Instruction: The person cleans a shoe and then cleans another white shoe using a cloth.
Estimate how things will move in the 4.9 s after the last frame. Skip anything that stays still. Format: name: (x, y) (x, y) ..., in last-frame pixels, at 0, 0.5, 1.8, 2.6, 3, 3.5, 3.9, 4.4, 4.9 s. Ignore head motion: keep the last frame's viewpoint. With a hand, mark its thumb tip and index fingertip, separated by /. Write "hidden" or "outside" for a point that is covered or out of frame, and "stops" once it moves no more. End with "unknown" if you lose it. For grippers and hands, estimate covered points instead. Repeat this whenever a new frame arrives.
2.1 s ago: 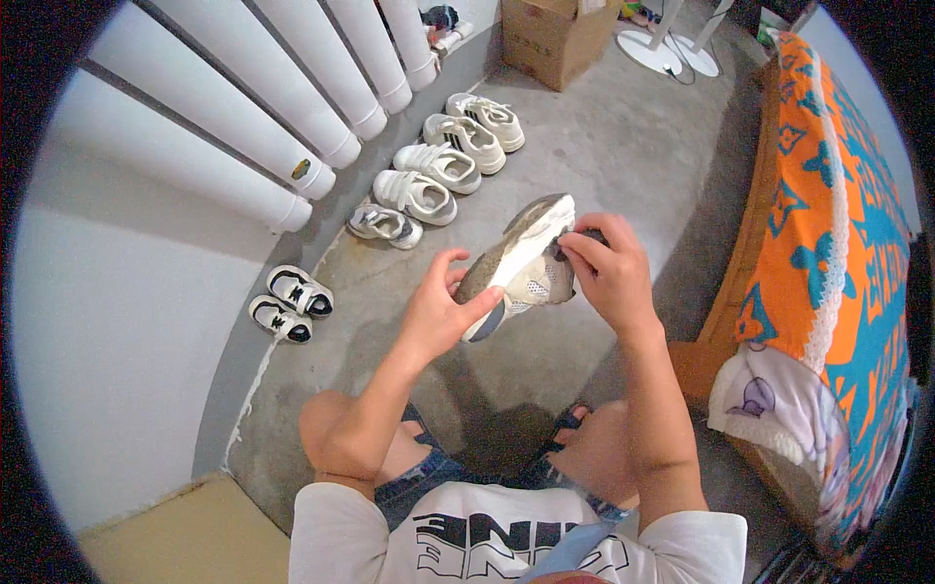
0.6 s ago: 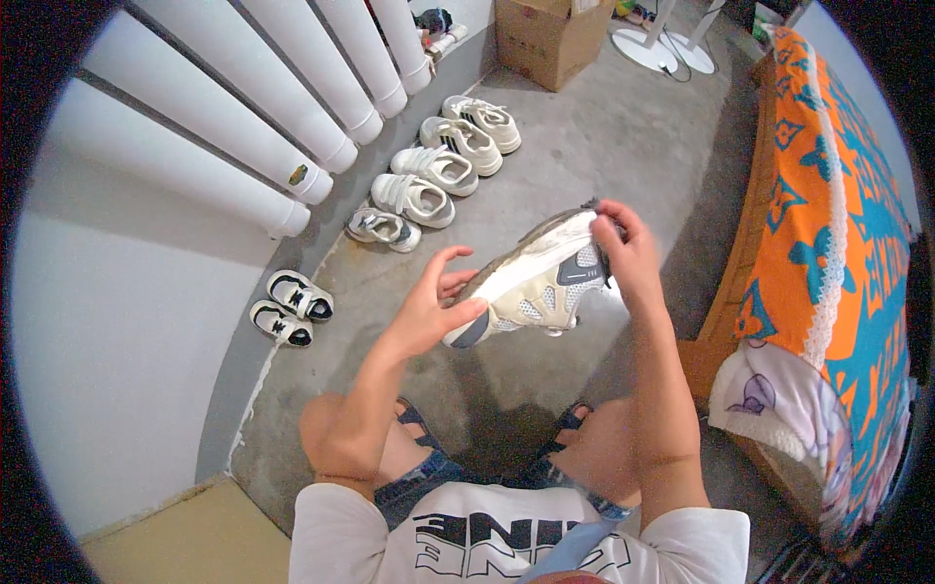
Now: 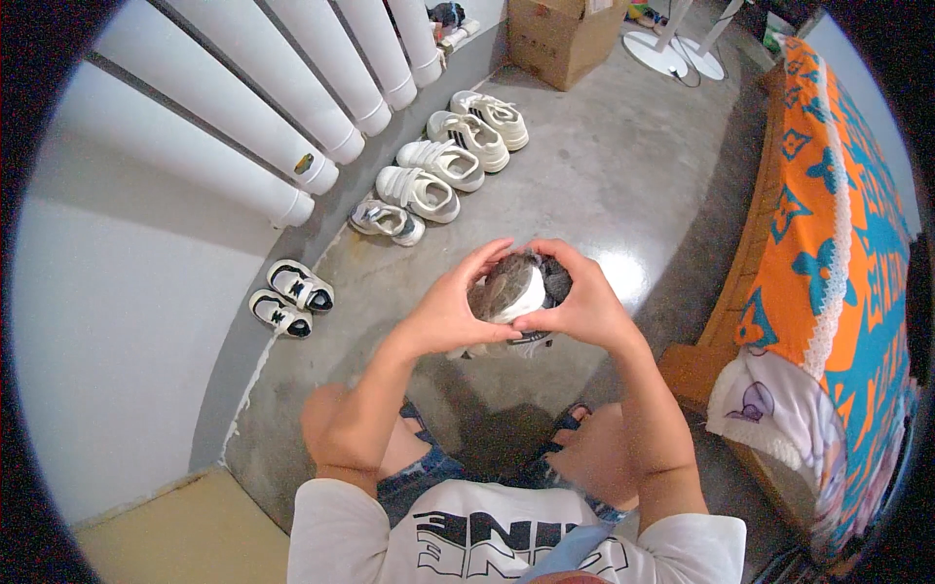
beige and grey sneaker with dial: (516, 292) (513, 288) (497, 276) (505, 286) (517, 303) (516, 302) (514, 305) (526, 307) (529, 307)
small grey cloth: (554, 277) (556, 263) (537, 272) (550, 267) (560, 262) (558, 274) (548, 271) (539, 265) (551, 277)
left hand: (518, 340)/(509, 237) (522, 328)/(511, 245) (510, 305)/(479, 236) (511, 323)/(502, 243) (513, 340)/(516, 256) stops
right hand: (518, 323)/(528, 250) (560, 244)/(557, 217) (541, 295)/(524, 260) (560, 288)/(531, 266) (568, 277)/(543, 251) (568, 286)/(539, 261) (562, 281)/(535, 257) (548, 285)/(530, 239) (546, 282)/(534, 253)

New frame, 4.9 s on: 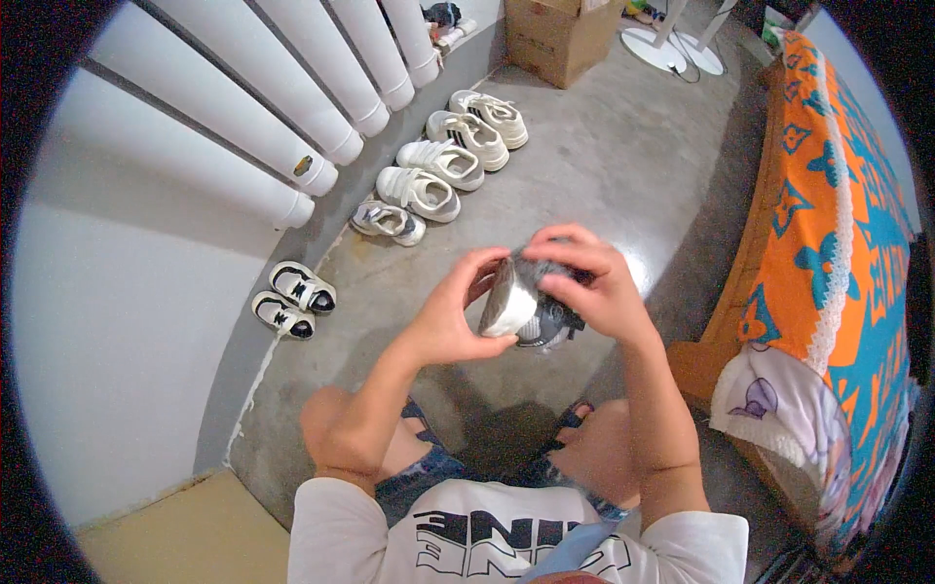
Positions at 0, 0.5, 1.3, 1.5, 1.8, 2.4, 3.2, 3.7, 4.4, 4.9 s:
beige and grey sneaker with dial: (523, 304) (505, 318) (389, 304) (380, 310) (360, 266) (319, 254) stops
beige and grey sneaker with dial: (389, 222) (389, 222) (389, 222) (389, 222) (389, 222) (389, 222) (389, 222) (398, 227) (442, 315) (434, 315)
small grey cloth: (546, 273) (537, 262) (460, 333) (449, 333) (422, 290) (411, 272) (396, 248) (427, 250) (444, 370) (445, 319)
left hand: (510, 340)/(505, 251) (489, 346)/(476, 249) (432, 333)/(393, 301) (417, 351)/(382, 325) (394, 321)/(372, 307) (384, 287)/(349, 279) (393, 290)/(370, 283) (412, 295)/(390, 281) (430, 331)/(430, 308) (425, 331)/(423, 315)
right hand: (542, 278)/(529, 250) (526, 271)/(517, 249) (449, 299)/(443, 310) (433, 310)/(438, 317) (413, 286)/(416, 277) (374, 253)/(368, 243) (385, 261)/(393, 235) (427, 258)/(420, 230) (434, 380)/(437, 365) (445, 321)/(445, 306)

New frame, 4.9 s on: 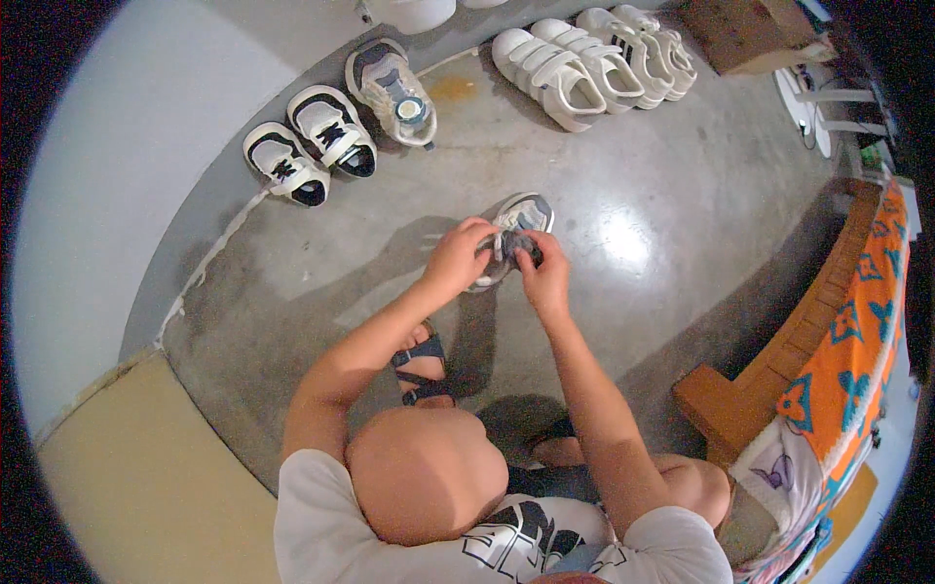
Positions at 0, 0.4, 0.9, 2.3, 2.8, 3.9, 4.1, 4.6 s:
beige and grey sneaker with dial: (510, 237) (504, 238) (507, 236) (506, 278) (517, 272) (526, 258) stops
small grey cloth: (522, 248) (519, 245) (515, 254) (547, 281) (550, 269) (576, 252) (567, 248) (584, 238)
left hand: (488, 252)/(494, 231) (483, 245)/(488, 231) (487, 244)/(491, 231) (488, 313)/(487, 260) (501, 296)/(502, 256) (512, 288)/(505, 243) stops
right hand: (521, 250)/(529, 232) (514, 253)/(518, 234) (503, 270)/(509, 238) (546, 289)/(547, 265) (553, 279)/(547, 255) (575, 264)/(572, 237) (571, 262)/(562, 237) (583, 257)/(578, 231)

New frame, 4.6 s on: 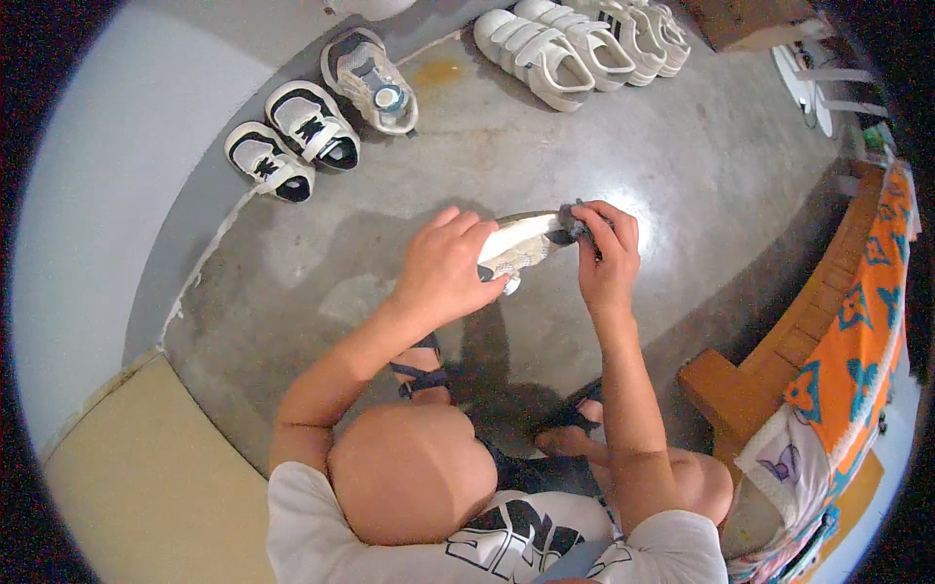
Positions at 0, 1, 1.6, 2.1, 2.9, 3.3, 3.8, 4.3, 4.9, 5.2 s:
small grey cloth: (576, 220) (565, 222) (606, 224) (604, 225) (568, 244) (601, 224) (604, 228) (574, 243) (565, 252) (567, 252)
left hand: (502, 274)/(495, 233) (495, 266)/(489, 222) (500, 277)/(491, 210) (524, 282)/(512, 223) (499, 270)/(501, 219) (496, 270)/(502, 221) (518, 270)/(514, 205) (515, 263)/(513, 215) (509, 261)/(508, 213) (507, 261)/(507, 214)
right hand: (576, 241)/(568, 213) (572, 241)/(564, 215) (602, 220)/(608, 198) (584, 223)/(600, 201) (570, 252)/(564, 221) (590, 230)/(594, 204) (583, 227)/(595, 205) (570, 247)/(571, 216) (559, 249)/(565, 223) (563, 245)/(569, 223)

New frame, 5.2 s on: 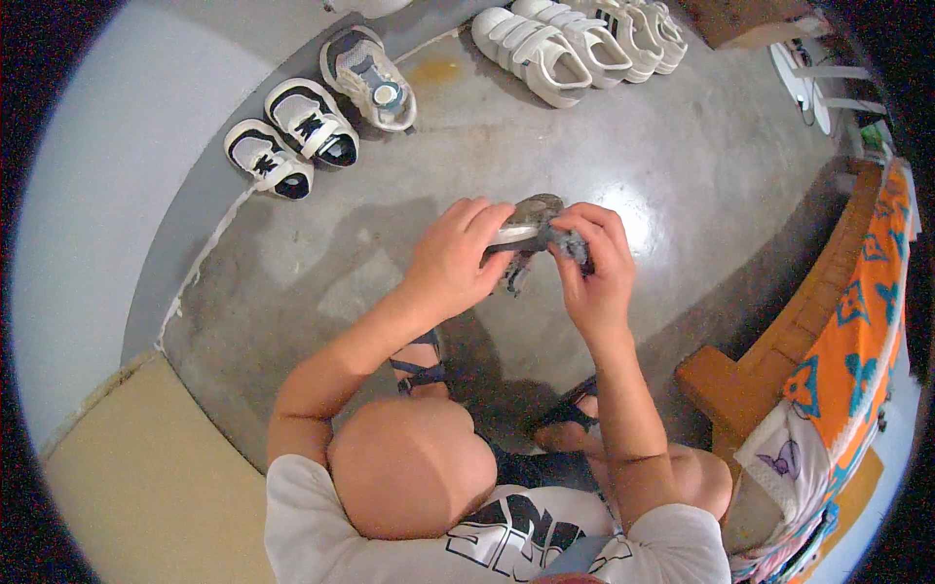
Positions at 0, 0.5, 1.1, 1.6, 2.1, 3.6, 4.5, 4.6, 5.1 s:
beige and grey sneaker with dial: (523, 234) (525, 237) (521, 239) (514, 248) (511, 260) (515, 248) (515, 251) (513, 253) (531, 251)
small grey cloth: (568, 245) (598, 232) (591, 232) (569, 247) (568, 249) (582, 237) (585, 242) (569, 249) (597, 241)
right hand: (564, 239)/(571, 216) (581, 234)/(585, 208) (578, 242)/(579, 212) (571, 255)/(566, 220) (564, 264)/(559, 230) (586, 256)/(569, 216) (583, 263)/(573, 220) (580, 265)/(567, 226) (579, 247)/(580, 217)

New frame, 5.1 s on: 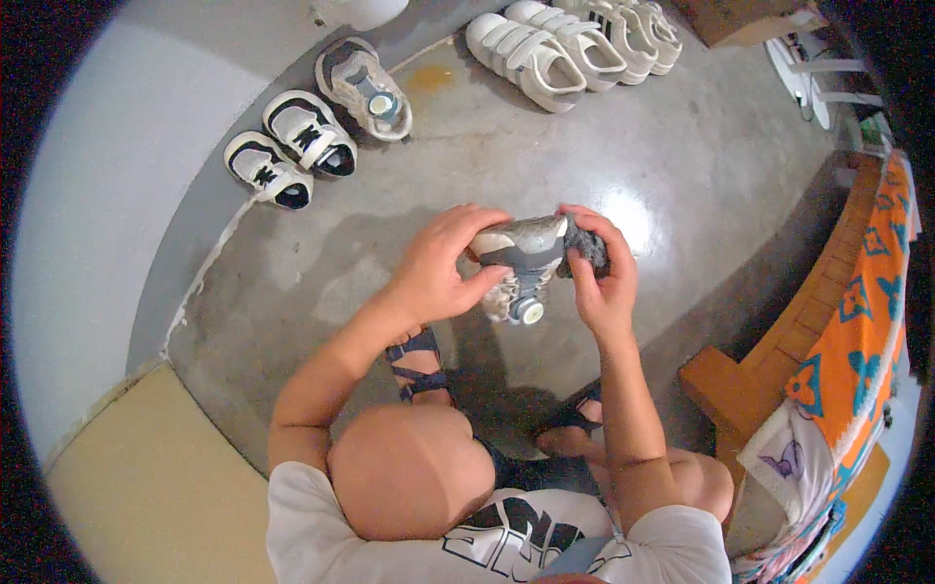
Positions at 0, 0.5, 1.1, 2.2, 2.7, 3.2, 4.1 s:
beige and grey sneaker with dial: (520, 258) (512, 251) stops
small grey cloth: (586, 247) (554, 262) (555, 253) (562, 243) (556, 246) (575, 251) (552, 248)
left hand: (503, 277)/(504, 219) (503, 267)/(509, 215) (501, 268)/(510, 216) (493, 254)/(489, 204) (494, 259)/(497, 209) stops
right hand: (568, 253)/(568, 224) (556, 274)/(549, 237) (561, 268)/(549, 233) (559, 264)/(545, 230) (559, 267)/(544, 230) (564, 259)/(559, 223) (548, 261)/(542, 228)

